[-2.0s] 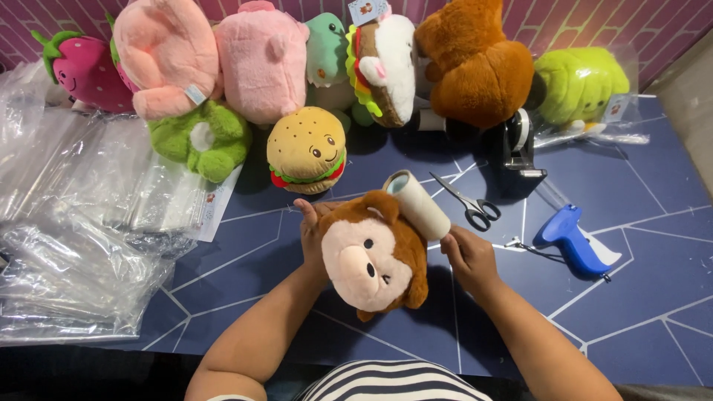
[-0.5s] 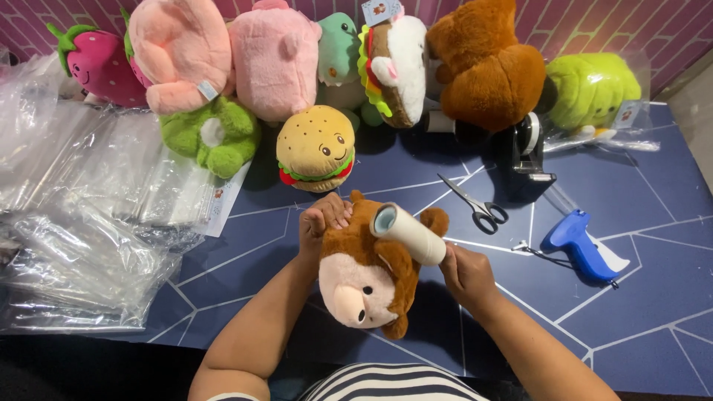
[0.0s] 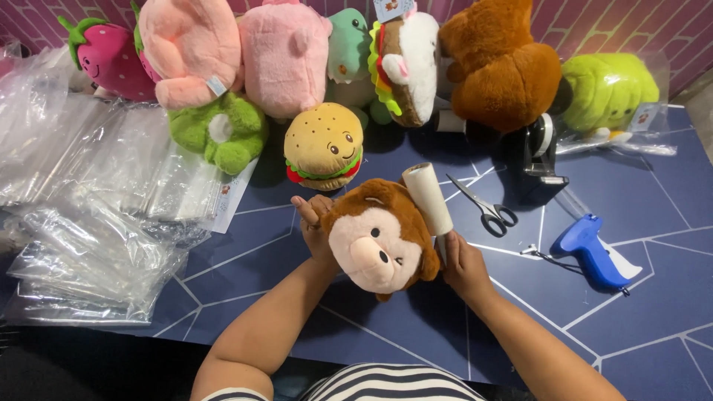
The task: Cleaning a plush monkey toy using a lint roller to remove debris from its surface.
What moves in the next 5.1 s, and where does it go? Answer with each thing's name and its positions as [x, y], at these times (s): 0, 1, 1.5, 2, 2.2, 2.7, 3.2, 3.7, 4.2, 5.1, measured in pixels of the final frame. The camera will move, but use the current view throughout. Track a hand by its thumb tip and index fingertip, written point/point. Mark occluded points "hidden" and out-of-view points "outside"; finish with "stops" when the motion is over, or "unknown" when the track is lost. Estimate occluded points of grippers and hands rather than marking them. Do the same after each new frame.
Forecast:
brown plush monkey: [379, 239] [418, 221] [385, 188] [397, 198] [398, 204] [399, 207] [394, 209] [400, 213] [406, 224] [406, 215]
white lint roller: [429, 202] [473, 182] [451, 190] [466, 183] [470, 196] [460, 183] [452, 193] [471, 192] [504, 178] [470, 137]
left hand: [315, 207]/[333, 228] [403, 275]/[358, 176] [396, 219]/[341, 174] [401, 243]/[355, 180] [396, 250]/[359, 179] [409, 245]/[374, 177] [397, 261]/[371, 185] [398, 263]/[374, 184] [365, 175]/[404, 191] [382, 232]/[385, 177]
right hand: [452, 234]/[439, 252] [481, 221]/[464, 221] [457, 226]/[439, 234] [478, 221]/[457, 225] [491, 233]/[478, 234] [480, 223]/[474, 210] [473, 233]/[469, 222] [494, 227]/[480, 220] [530, 212]/[513, 211] [502, 179]/[502, 168]

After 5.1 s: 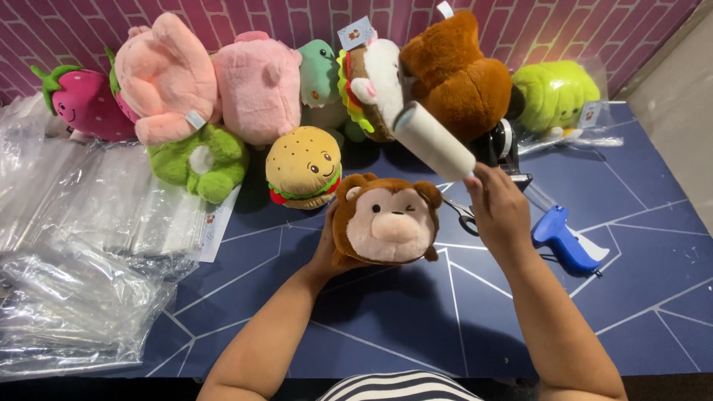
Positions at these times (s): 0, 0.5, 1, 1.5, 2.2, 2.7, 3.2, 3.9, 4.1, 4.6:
brown plush monkey: [387, 221] [384, 222] [386, 222] [385, 222] [390, 223] [380, 212] [377, 209] [364, 196] [375, 202] [373, 201]
white lint roller: [437, 144] [432, 193] [443, 183] [433, 193] [436, 187] [437, 189] [431, 206] [429, 193] stops
left hand: [366, 238]/[364, 188] [389, 263]/[348, 197] [383, 273]/[348, 199] [384, 269]/[349, 196] [387, 269]/[355, 205] [367, 256]/[337, 209] [323, 195]/[364, 182] [380, 235]/[331, 181] [386, 243]/[339, 183] [386, 242]/[340, 182]
right hand: [469, 178]/[469, 168] [460, 224]/[460, 215] [466, 216]/[463, 210] [458, 234]/[458, 217] [461, 229]/[463, 212] [452, 238]/[453, 220] [443, 233]/[435, 231] [443, 232]/[432, 229] stops

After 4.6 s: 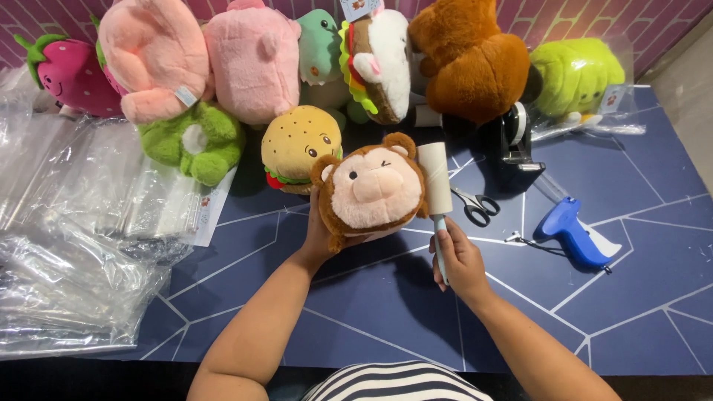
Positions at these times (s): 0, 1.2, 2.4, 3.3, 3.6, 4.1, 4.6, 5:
white lint roller: [436, 180] [390, 246] [407, 244] [408, 246] [405, 257] [383, 266] stops
left hand: [383, 235]/[336, 170] [363, 231]/[334, 167] [356, 225]/[329, 172] [356, 231]/[332, 177] [353, 231]/[332, 178] [357, 239]/[337, 190] stops
right hand: [443, 227]/[432, 219] [438, 240]/[427, 232] [445, 227]/[437, 220] [451, 230]/[442, 224] [447, 235]/[437, 231] [430, 241]/[419, 245] [436, 240]/[423, 245] [430, 242]/[417, 245]

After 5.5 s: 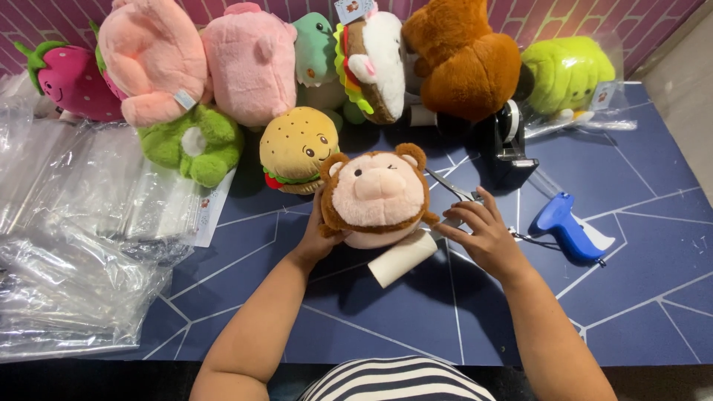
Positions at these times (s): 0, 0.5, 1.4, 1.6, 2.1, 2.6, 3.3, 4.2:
brown plush monkey: [374, 197] [375, 197] [398, 241] [398, 239] [395, 212] [392, 189] [390, 183] [396, 189]
white lint roller: [404, 256] [389, 261] [447, 197] [431, 192] [441, 170] [424, 182] [456, 162] [398, 207]
left hand: [352, 230]/[334, 185] [354, 232]/[334, 185] [353, 294]/[360, 218] [356, 291]/[364, 223] [353, 226]/[357, 188] [340, 192]/[332, 173] [364, 209]/[334, 176] [378, 226]/[341, 176]
right hand: [446, 230]/[434, 225] [436, 233]/[421, 235] [490, 209]/[482, 196] [469, 210]/[465, 200] [467, 209]/[467, 193] [441, 224]/[447, 201] [464, 207]/[467, 193] [433, 235]/[433, 221]

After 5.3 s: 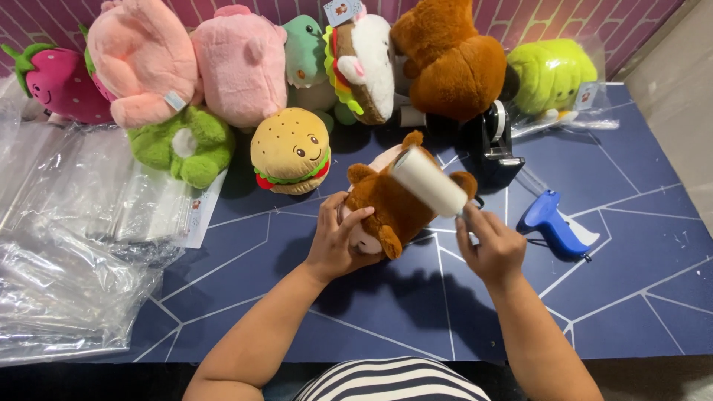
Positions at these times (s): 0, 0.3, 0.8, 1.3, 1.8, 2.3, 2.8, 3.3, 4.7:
brown plush monkey: [394, 200] [394, 200] [396, 197] [392, 194] [374, 186] [375, 191] [368, 187] [365, 185] [370, 193]
white lint roller: [430, 184] [425, 188] [403, 207] [450, 160] [438, 166] [399, 193] [384, 208] [437, 168] [433, 171]
left hand: [381, 249]/[372, 207] [381, 249]/[370, 206] [381, 249]/[370, 206] [374, 252]/[362, 202] [369, 233]/[336, 181] [362, 208]/[324, 180] [352, 195]/[316, 174] [345, 192]/[312, 178] [347, 196]/[319, 176]
right hand: [459, 219]/[462, 204] [456, 224]/[459, 208] [446, 232]/[447, 217] [473, 205]/[476, 191] [457, 211]/[461, 194] [430, 227]/[432, 210] [417, 236]/[418, 220] [448, 213]/[449, 196] [452, 212]/[450, 198]

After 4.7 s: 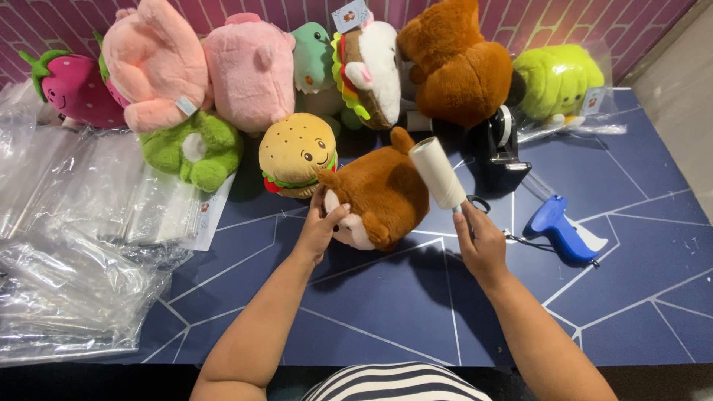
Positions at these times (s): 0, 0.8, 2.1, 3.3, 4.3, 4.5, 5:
brown plush monkey: [375, 197] [389, 200] [396, 203] [363, 196] stops
white lint roller: [439, 175] [385, 221] [390, 212] [415, 195] [400, 200] [436, 177] [418, 186]
left hand: [353, 200]/[325, 180] [367, 222]/[341, 181] [377, 239]/[355, 187] [350, 208]/[324, 174] [345, 206]/[319, 178] [345, 208]/[320, 178] [353, 214]/[322, 173]
right hand: [457, 216]/[456, 202] [422, 245]/[421, 231] [426, 244]/[427, 229] [438, 231]/[441, 218] [421, 236]/[421, 228] [447, 218]/[439, 217] [436, 229]/[439, 215]

